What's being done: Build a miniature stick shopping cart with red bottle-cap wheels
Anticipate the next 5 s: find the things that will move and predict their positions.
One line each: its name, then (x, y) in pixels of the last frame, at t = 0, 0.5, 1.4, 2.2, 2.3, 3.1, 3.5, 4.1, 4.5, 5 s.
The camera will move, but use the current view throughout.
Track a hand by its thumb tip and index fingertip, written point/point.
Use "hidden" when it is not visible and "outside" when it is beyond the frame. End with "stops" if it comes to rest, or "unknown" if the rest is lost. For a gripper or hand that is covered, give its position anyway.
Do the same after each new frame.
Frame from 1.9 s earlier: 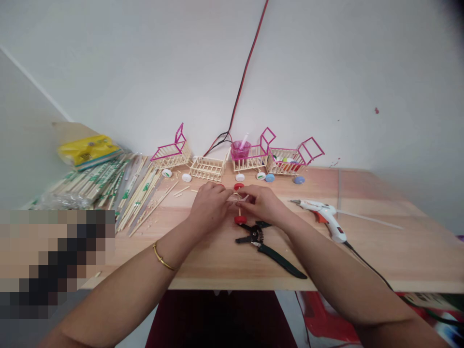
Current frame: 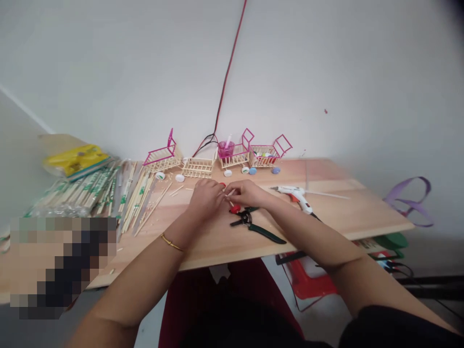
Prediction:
red-wheeled axle with long crossbars: hidden hidden (206, 186) (208, 188) (209, 187) (214, 190) stops
red-wheeled axle with short stubs: (230, 198) (222, 187) (222, 187) (233, 194) stops
green-handled wire cutters: (252, 223) (252, 223) (256, 201) (259, 198) stops
left hand: (224, 193)/(223, 192) (216, 191)/(218, 188) (214, 192)/(215, 185) (209, 195)/(214, 194) (210, 194)/(217, 190) (217, 195)/(225, 192) (216, 196)/(225, 191) (219, 196)/(223, 194) stops
right hand: (226, 198)/(226, 198) (243, 207)/(239, 193) (232, 181)/(233, 180) (230, 194)/(228, 190) (230, 195)/(229, 190) (231, 197)/(230, 194) (230, 196)/(230, 195) stops

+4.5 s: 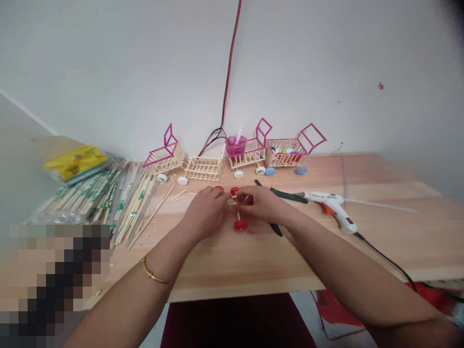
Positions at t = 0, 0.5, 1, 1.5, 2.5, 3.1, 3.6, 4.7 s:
red-wheeled axle with long crossbars: (219, 197) (217, 198) (215, 200) (202, 185) (210, 198) (216, 204) (217, 203) (220, 205)
red-wheeled axle with short stubs: (238, 209) (236, 210) (241, 207) (241, 221) stops
green-handled wire cutters: (277, 213) (277, 213) (277, 213) (268, 203) (285, 163) (304, 154) (253, 189) (248, 192)
left hand: (225, 207)/(232, 201) (225, 208)/(231, 202) (218, 188)/(218, 179) (207, 175)/(205, 169) (223, 194)/(224, 180) (228, 195)/(226, 182) (232, 203)/(234, 187) (235, 206)/(237, 193)
right hand: (238, 207)/(237, 207) (238, 207)/(236, 207) (235, 206)/(236, 200) (261, 189)/(271, 192) (296, 169)/(292, 190) (306, 167)/(282, 166) (259, 206)/(244, 173) (259, 206)/(243, 175)

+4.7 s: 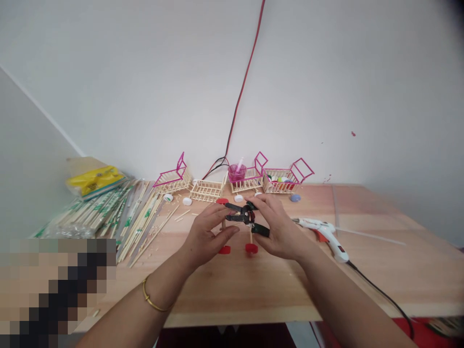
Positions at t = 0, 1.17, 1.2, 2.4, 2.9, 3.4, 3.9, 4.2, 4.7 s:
red-wheeled axle with long crossbars: (224, 225) (221, 239) (221, 239) (217, 226) (216, 225) (230, 233) (224, 221) (223, 221) (220, 219)
red-wheeled axle with short stubs: (251, 237) (251, 237) (251, 237) (251, 237) (242, 238) (261, 237) (258, 232) (259, 233) (255, 233)
green-handled wire cutters: (249, 216) (244, 219) (244, 219) (282, 250) (286, 262) stops
left hand: (237, 228)/(239, 215) (230, 217)/(236, 220) (230, 216)/(236, 220) (218, 210)/(224, 205) (221, 211)/(222, 203) (239, 225)/(241, 217) (228, 223)/(232, 212) (228, 222)/(231, 210) (223, 219)/(227, 208)
right hand: (257, 228)/(245, 200) (250, 230)/(241, 206) (250, 229)/(241, 205) (276, 247)/(282, 235) (233, 230)/(232, 206) (239, 223)/(238, 222) (257, 217)/(260, 221) (251, 232)/(252, 222) (248, 221)/(246, 220)

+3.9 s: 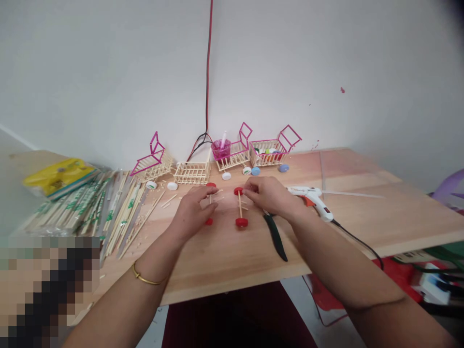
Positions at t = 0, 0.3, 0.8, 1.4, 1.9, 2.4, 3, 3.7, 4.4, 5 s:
red-wheeled axle with short stubs: (240, 207) (242, 207) (239, 207) (234, 207) (232, 210) stops
left hand: (215, 202)/(219, 190) (215, 201)/(217, 189) (211, 199)/(214, 187) (215, 205)/(223, 198) (224, 207)/(225, 202) (225, 206)/(228, 202) (224, 207)/(228, 204) stops
right hand: (244, 192)/(248, 196) (240, 207)/(240, 198) (236, 197)/(234, 197) (233, 206)/(227, 202) (233, 210)/(227, 207) stops

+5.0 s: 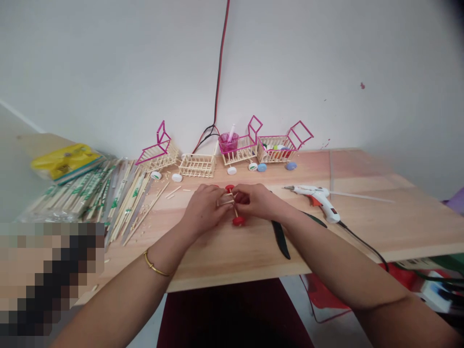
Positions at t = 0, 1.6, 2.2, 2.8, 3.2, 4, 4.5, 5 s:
white hot glue gun: (318, 197) (318, 197) (321, 184) (276, 155) (274, 173) (269, 185) stops
left hand: (231, 204)/(230, 197) (222, 187)/(221, 181) (213, 184)/(217, 188) (230, 204)/(230, 196) (228, 203)/(230, 196) (228, 203)/(228, 194) stops
right hand: (236, 207)/(230, 201) (375, 338)/(350, 315) (316, 199)/(318, 197) (276, 162)/(269, 164) (272, 182)/(267, 187) (260, 194)/(263, 197) (257, 199)/(260, 197) (256, 199)/(260, 198)

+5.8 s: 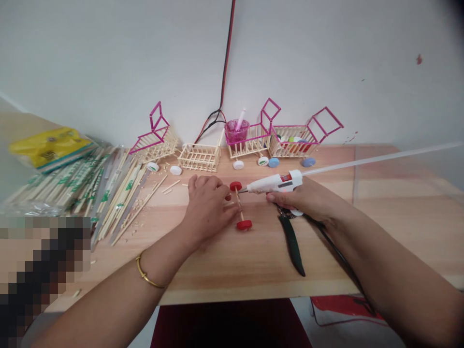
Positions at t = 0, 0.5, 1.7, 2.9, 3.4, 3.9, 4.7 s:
white hot glue gun: (280, 184) (279, 184) (280, 189) (281, 189) (287, 182) (319, 183) (324, 194)
right hand: (265, 199)/(270, 198) (264, 198)/(265, 196) (264, 206)/(261, 200) (265, 204)/(264, 201) (271, 195)/(270, 190) (324, 195)/(317, 178) (243, 208)/(232, 193)

